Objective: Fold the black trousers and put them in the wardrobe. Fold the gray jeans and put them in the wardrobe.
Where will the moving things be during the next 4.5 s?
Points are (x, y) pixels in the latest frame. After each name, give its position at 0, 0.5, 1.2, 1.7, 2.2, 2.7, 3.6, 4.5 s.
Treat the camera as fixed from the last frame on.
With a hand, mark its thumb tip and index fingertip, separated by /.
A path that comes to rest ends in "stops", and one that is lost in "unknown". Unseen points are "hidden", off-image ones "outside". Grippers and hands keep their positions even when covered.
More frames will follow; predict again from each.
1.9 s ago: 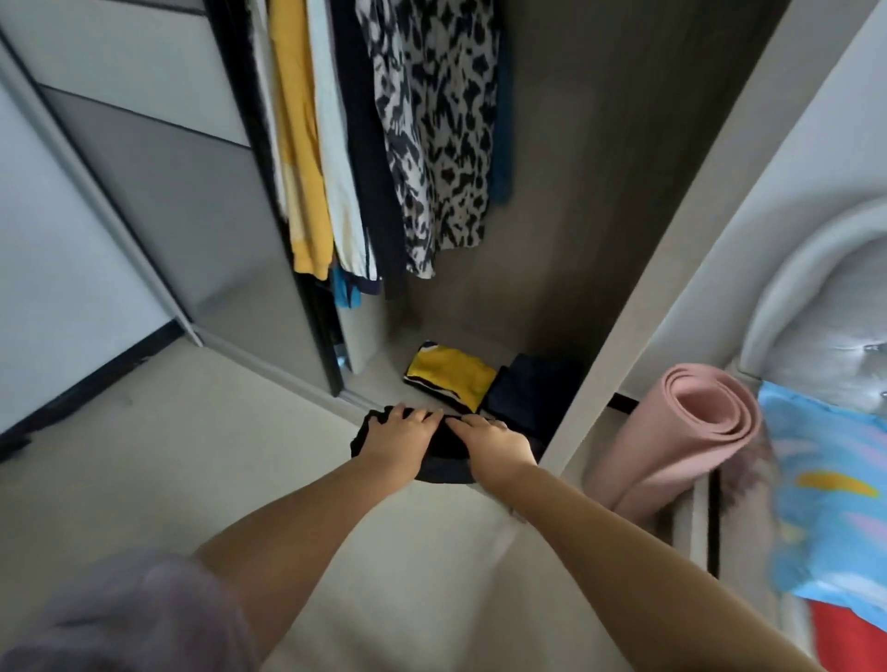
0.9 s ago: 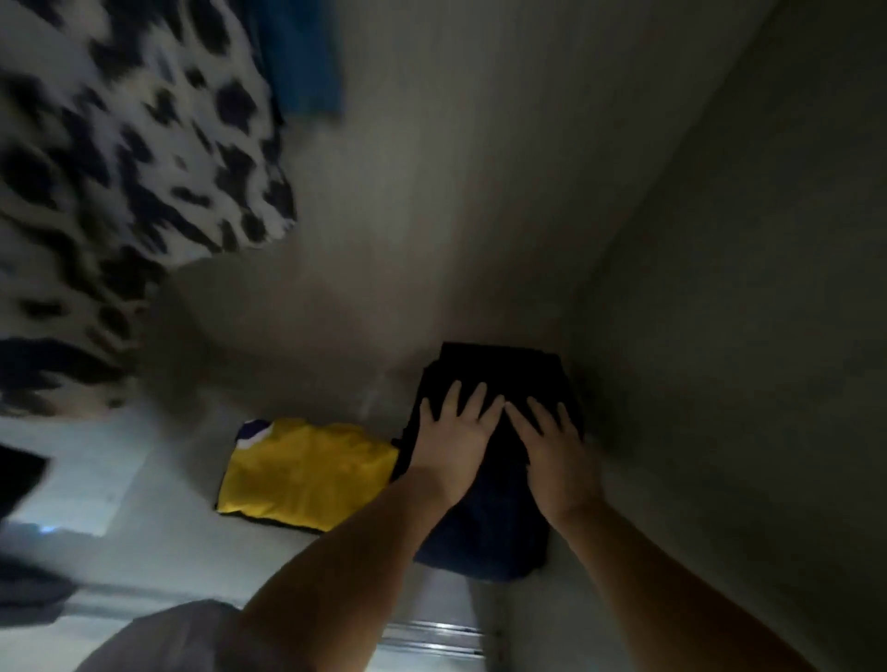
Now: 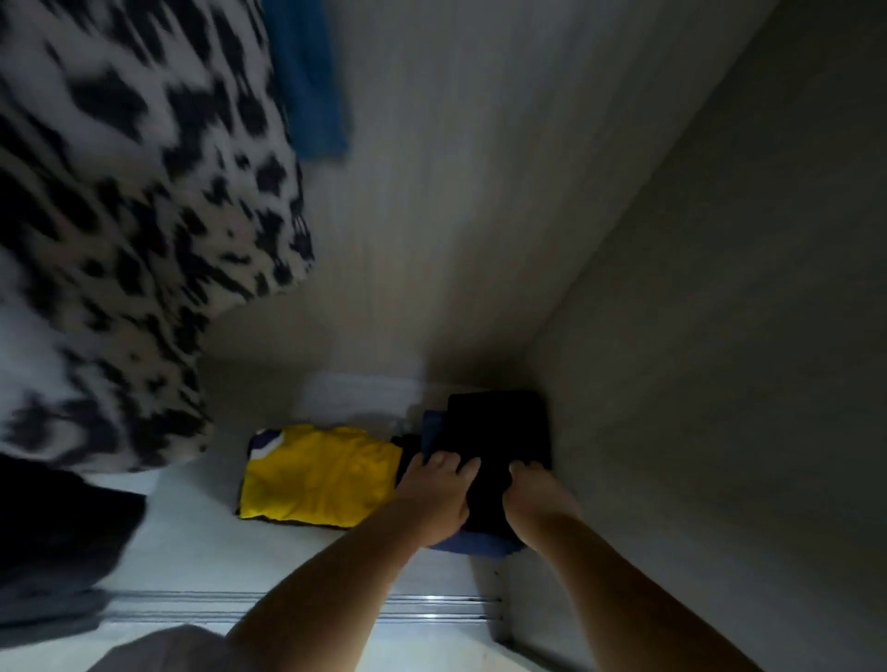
left hand: (463, 496)/(474, 450) (557, 577)/(556, 524) unknown
right hand: (512, 480)/(511, 465) (632, 618)/(621, 581) unknown

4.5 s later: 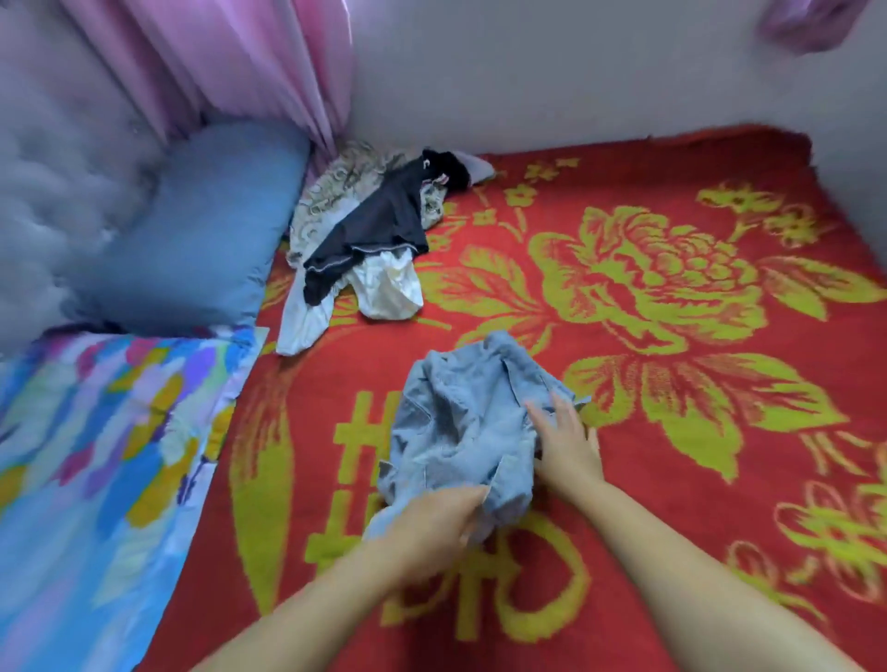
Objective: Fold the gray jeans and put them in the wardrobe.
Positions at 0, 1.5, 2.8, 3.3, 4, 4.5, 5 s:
gray-blue denim garment: (464, 430) (600, 284) (522, 217) (532, 280) (669, 244) (589, 298) (545, 302)
right hand: (524, 448)/(528, 404) outside unknown

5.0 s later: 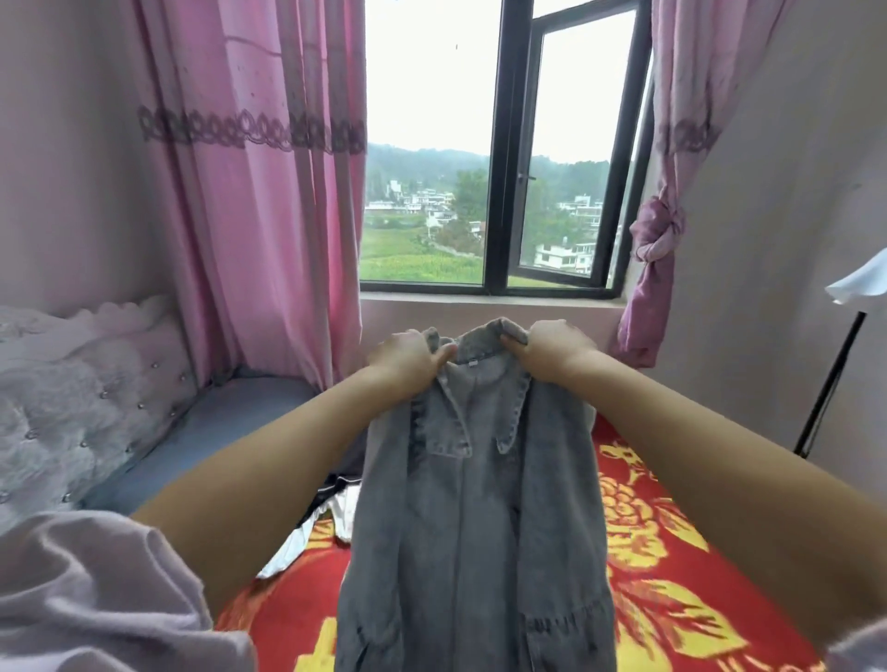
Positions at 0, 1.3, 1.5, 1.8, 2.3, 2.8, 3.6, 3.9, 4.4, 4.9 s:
gray-blue denim garment: (478, 506) (461, 517) (455, 509) (471, 506) (528, 399) (464, 628) outside (470, 659) outside (495, 667)
left hand: (456, 343)/(427, 359) (437, 353)/(433, 349) (422, 343)/(421, 338) (405, 366)/(400, 356) (458, 263)/(472, 251) (334, 668)/(349, 665) outside outside outside outside
right hand: (499, 331)/(531, 355) (552, 459)/(535, 458) (542, 430)/(527, 425) (542, 421)/(520, 424) (593, 297)/(572, 295) outside (573, 577)/(563, 563) (548, 548)/(552, 550) (624, 607)/(624, 606) outside

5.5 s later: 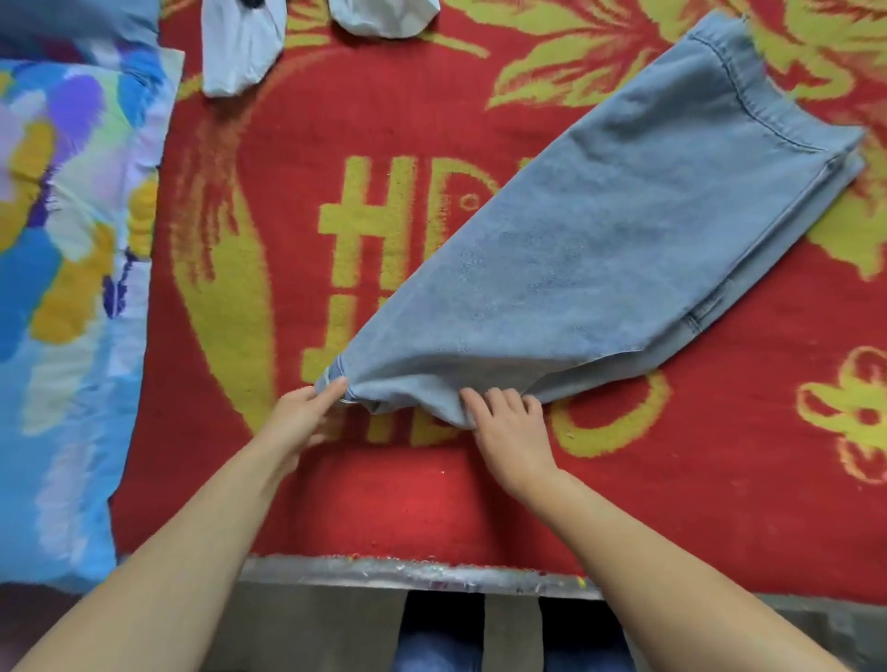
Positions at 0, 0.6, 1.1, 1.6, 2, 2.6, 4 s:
gray-blue denim garment: (610, 242) (599, 250) (661, 205) (663, 203) (599, 284) (587, 337) (580, 329)
left hand: (348, 379)/(349, 388) (398, 376)/(389, 377) (534, 183)/(528, 178) (520, 221)/(507, 247) (453, 372)/(453, 366) (467, 435)/(483, 436) (536, 309)/(524, 257)
right hand: (482, 436)/(473, 399) (462, 444)/(456, 368) (641, 256)/(660, 240) (565, 338)/(579, 268) (612, 447)/(561, 394) (650, 484)/(575, 473) (616, 292)/(634, 251)

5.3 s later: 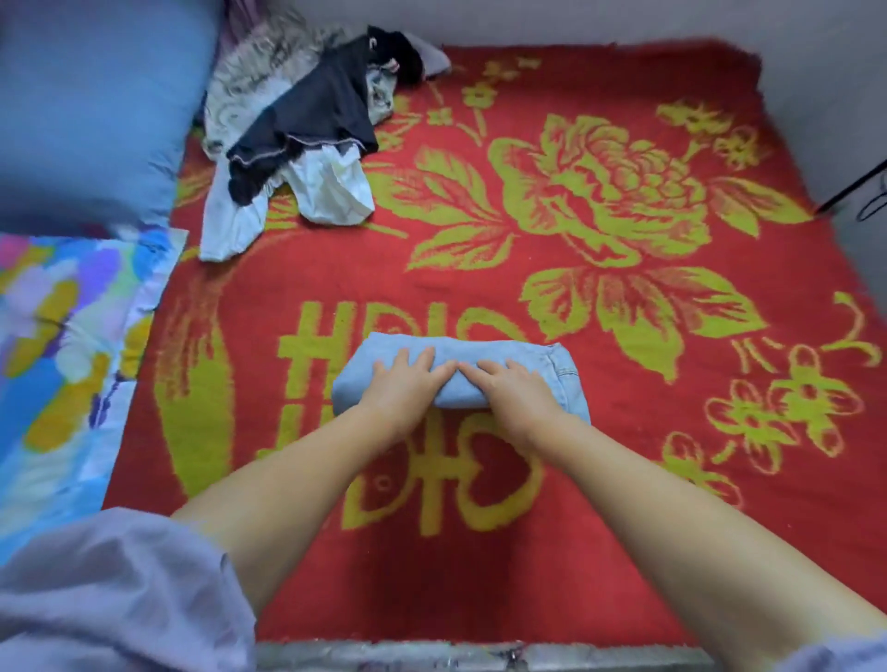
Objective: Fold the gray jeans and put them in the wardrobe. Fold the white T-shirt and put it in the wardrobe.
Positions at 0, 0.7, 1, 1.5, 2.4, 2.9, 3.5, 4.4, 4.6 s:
gray-blue denim garment: (460, 374) outside hidden hidden hidden outside hidden hidden hidden
left hand: (417, 385)/(451, 351) outside unknown
right hand: (497, 395)/(458, 354) outside unknown

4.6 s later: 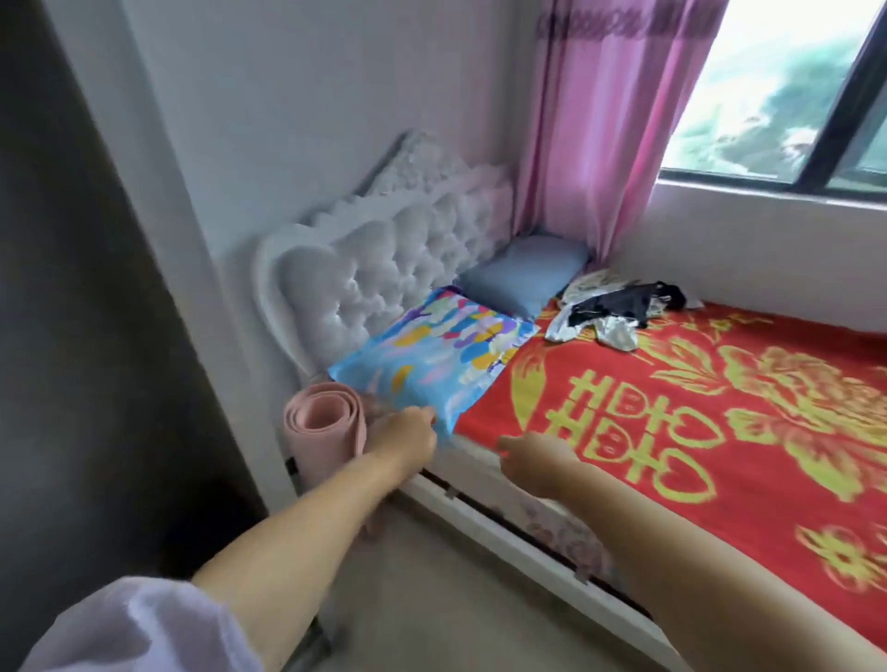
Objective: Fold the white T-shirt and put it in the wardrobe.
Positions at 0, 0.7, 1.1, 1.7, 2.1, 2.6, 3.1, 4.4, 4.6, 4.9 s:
white T-shirt: (610, 331) (610, 331) (610, 331) (610, 331) (610, 331) (611, 331) (598, 364) (694, 254) (699, 238) (724, 231)
left hand: (425, 425)/(430, 421) (597, 378)/(595, 379) (610, 356)/(610, 360) (607, 385)/(610, 383) (610, 363)/(623, 351) (625, 358)/(620, 357) (608, 423)/(603, 426) (664, 175)/(660, 179) (662, 158)/(658, 161) (681, 139)/(683, 141)
right hand: (504, 453)/(499, 447) (677, 424)/(668, 419) (679, 409)/(672, 410) (649, 397)/(648, 398) (636, 398)/(638, 391) (637, 398)/(640, 390) (625, 419)/(625, 402) (817, 231)/(810, 236) (833, 198)/(825, 202) (851, 169)/(839, 174)

